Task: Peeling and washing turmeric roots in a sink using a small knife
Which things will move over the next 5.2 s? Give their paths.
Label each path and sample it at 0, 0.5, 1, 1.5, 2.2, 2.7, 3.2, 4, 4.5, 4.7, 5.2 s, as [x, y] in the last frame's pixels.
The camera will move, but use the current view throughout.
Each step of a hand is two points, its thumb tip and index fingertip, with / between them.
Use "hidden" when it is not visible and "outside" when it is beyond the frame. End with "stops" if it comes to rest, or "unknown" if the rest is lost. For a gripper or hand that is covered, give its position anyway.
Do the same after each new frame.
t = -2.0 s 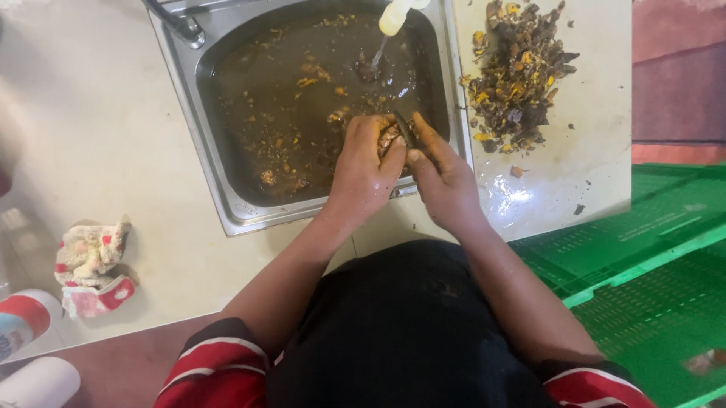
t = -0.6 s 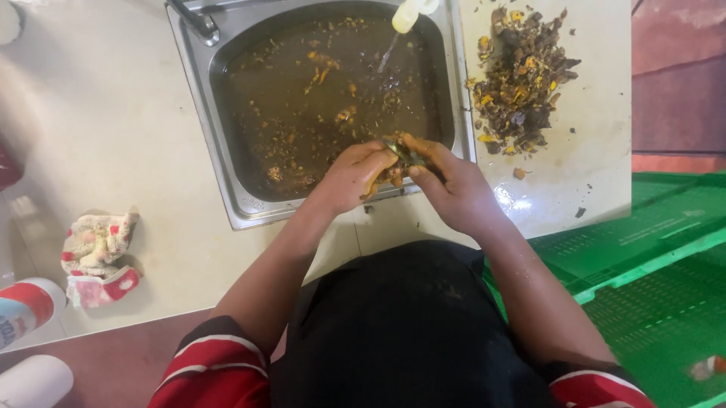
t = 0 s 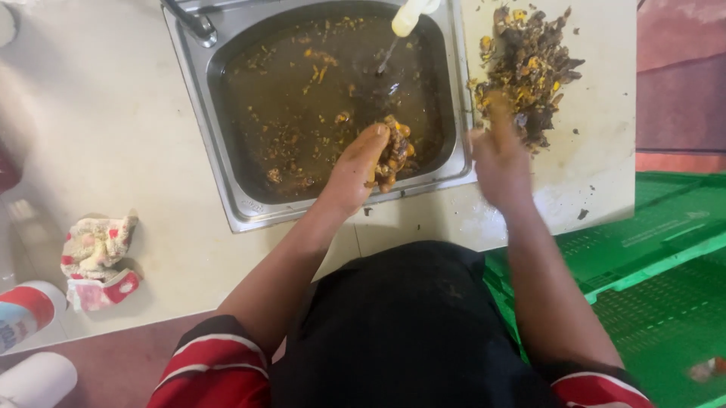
small dark knife: [411, 170] [405, 173] [412, 171] [502, 157] [415, 179] [425, 176] [437, 176] [454, 175] [438, 185] [407, 197] [409, 201]
left hand: [384, 130]/[399, 140] [386, 136]/[404, 141] [386, 139]/[401, 142] [382, 125]/[410, 126] [383, 123]/[410, 122] [387, 120]/[415, 129] [375, 115]/[404, 125] [378, 120]/[418, 123] [386, 130]/[404, 118] [376, 119]/[422, 121] [369, 113]/[437, 139]
right hand: [478, 144]/[498, 96] [412, 184]/[413, 141] [418, 177]/[412, 142] [502, 147]/[499, 141] [418, 187]/[412, 147] [429, 177]/[424, 144] [491, 155]/[509, 116] [456, 169]/[457, 129] [441, 185]/[432, 148] [414, 207]/[399, 173] [416, 211]/[399, 179]

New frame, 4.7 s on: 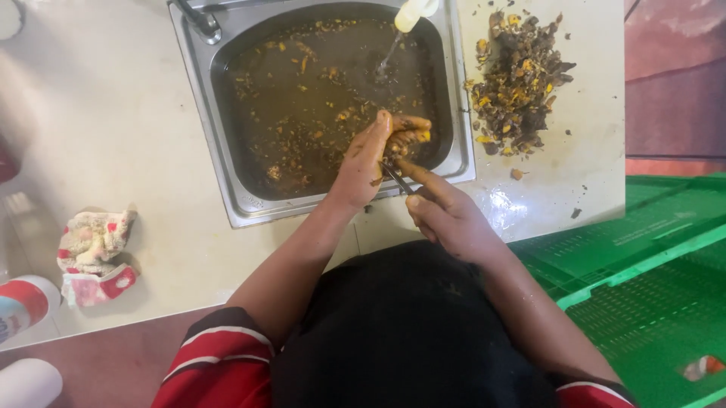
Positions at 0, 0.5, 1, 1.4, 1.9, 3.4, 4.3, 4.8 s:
small dark knife: [408, 192] [410, 196] [408, 189] [413, 184] [507, 183] [425, 149] [397, 171] [474, 177]
small ridged turmeric root: hidden hidden hidden hidden hidden [398, 149] [381, 143] hidden
left hand: [379, 113]/[423, 117] [373, 108]/[437, 135] [365, 114]/[428, 139] [380, 121]/[416, 132] [318, 141]/[317, 133] [416, 158]/[408, 138] [373, 115]/[384, 122] [333, 129]/[319, 118]
right hand: [415, 201]/[400, 168] [417, 205]/[400, 174] [407, 194]/[397, 166] [415, 188]/[410, 160] [516, 154]/[529, 133] [427, 160]/[421, 134] [401, 178]/[398, 143] [475, 163]/[474, 150]

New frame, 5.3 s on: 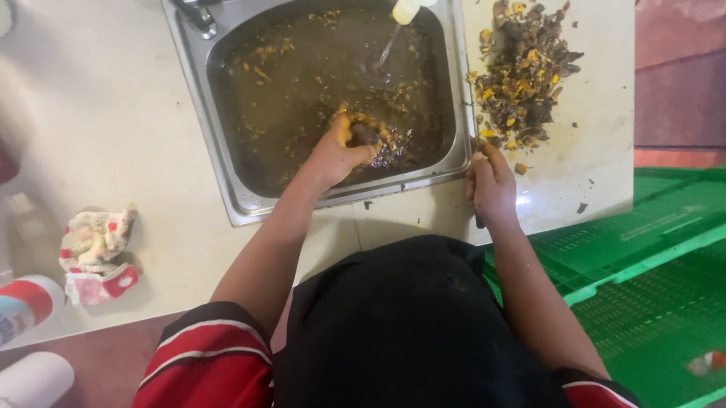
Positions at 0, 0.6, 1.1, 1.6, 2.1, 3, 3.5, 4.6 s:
small dark knife: [476, 170] [474, 163] [558, 142] [516, 154] [431, 175] [416, 154] [433, 172] [406, 178]
brown turmeric root piece: hidden hidden hidden [395, 119] [390, 132] [389, 137] [397, 131] [395, 124]
left hand: [377, 156]/[355, 127] [402, 147]/[389, 134] [379, 146]/[393, 135] [404, 132]/[404, 126] [392, 115]/[395, 110] [384, 108]/[385, 115] [399, 116]/[390, 113] [383, 99]/[405, 120]
right hand: [479, 155]/[474, 145] [460, 139]/[461, 132] [542, 123]/[559, 116] [499, 148]/[502, 134] [417, 161]/[417, 145] [416, 162]/[420, 120] [436, 151]/[430, 124] [406, 183]/[397, 149]

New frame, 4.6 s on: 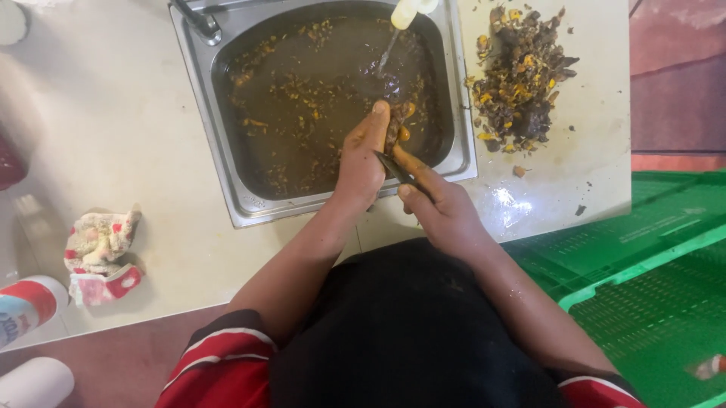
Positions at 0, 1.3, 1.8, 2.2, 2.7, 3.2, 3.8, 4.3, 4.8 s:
small dark knife: [406, 180] [485, 173] [437, 173] [517, 157] [502, 176] [505, 179] [513, 166] stops
brown turmeric root piece: [396, 127] [399, 148] [407, 161] hidden hidden hidden hidden hidden hidden
left hand: [383, 103]/[405, 123] [416, 160]/[407, 138] [417, 175]/[407, 154] [345, 114]/[330, 92] [306, 162]/[270, 131] [319, 155]/[284, 157] [288, 95]/[246, 72] [262, 66]/[255, 68] [333, 46]/[334, 38]
right hand: [406, 185]/[397, 152] [479, 161]/[477, 152] [434, 161]/[428, 138] [519, 142]/[541, 108] [501, 163]/[516, 144] [502, 167]/[502, 152] [502, 162]/[499, 162] [502, 159]/[498, 149] [503, 161]/[500, 150]

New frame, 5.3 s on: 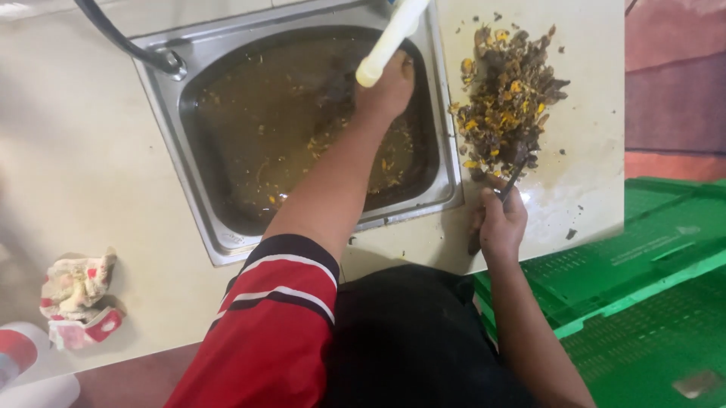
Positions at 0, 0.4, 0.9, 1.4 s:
left hand: [404, 62]/[403, 75] [423, 121]/[421, 126] [413, 190]/[410, 188] [435, 123]/[422, 126]

